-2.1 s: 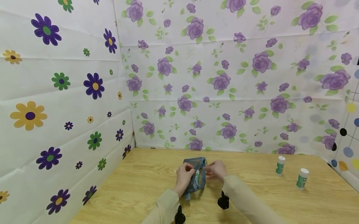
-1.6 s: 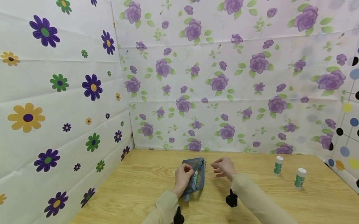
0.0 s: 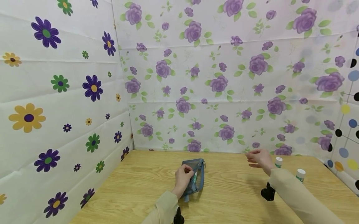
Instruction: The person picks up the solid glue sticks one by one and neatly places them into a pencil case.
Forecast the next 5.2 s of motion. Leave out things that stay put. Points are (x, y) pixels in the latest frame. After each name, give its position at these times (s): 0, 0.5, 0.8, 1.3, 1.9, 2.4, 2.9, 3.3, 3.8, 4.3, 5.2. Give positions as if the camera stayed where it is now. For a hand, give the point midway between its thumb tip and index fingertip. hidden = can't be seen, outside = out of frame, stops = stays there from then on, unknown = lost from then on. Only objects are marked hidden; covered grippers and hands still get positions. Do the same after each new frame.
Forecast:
right hand: (243, 153) (254, 147) (261, 145) (275, 146) (289, 152) (295, 157) (296, 162) (294, 167) unknown

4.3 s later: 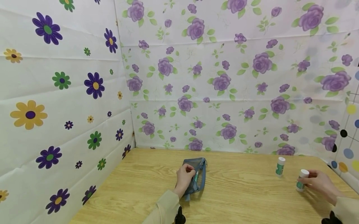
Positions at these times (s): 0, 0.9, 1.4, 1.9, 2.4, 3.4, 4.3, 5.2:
green and white glue stick: (302, 180) (298, 178) (289, 177) (280, 176) (271, 175) (257, 169) (244, 167) (235, 167)
right hand: (295, 175) (293, 171) (283, 170) (274, 169) (264, 169) (251, 162) (240, 160) (231, 160)

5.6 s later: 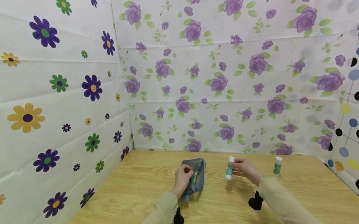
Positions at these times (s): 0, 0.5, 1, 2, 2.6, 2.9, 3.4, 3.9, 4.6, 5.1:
green and white glue stick: (230, 168) (226, 168) (224, 169) (218, 170) (211, 171) (208, 173) (205, 174) (201, 176) stops
right hand: (226, 161) (222, 162) (220, 163) (215, 164) (208, 165) (205, 166) (201, 167) (198, 170) stops

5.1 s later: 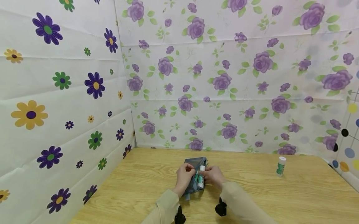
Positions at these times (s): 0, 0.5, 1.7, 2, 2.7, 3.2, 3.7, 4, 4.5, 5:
right hand: (198, 170) (198, 172) (199, 172) (201, 172) (215, 166) (223, 164) (233, 163) (240, 163) (251, 163) (261, 165)

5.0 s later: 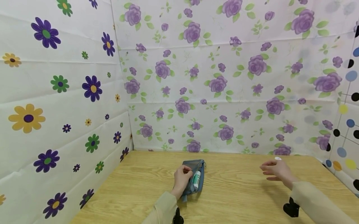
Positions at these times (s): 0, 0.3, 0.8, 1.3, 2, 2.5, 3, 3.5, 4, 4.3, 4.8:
right hand: (257, 165) (261, 166) (271, 168) (274, 166) (275, 162) (275, 160) (273, 160) stops

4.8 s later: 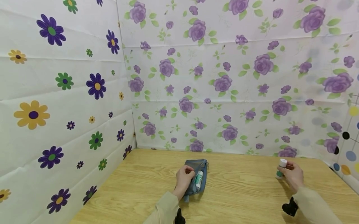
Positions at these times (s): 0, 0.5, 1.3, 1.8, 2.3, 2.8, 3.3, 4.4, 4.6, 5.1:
green and white glue stick: (282, 168) (281, 167) (277, 165) (272, 165) (265, 166) (259, 166) (252, 167) (240, 167) (237, 167) (231, 167)
right hand: (276, 163) (276, 160) (272, 159) (268, 159) (260, 159) (256, 159) (248, 160) (237, 160) (234, 160) (228, 160)

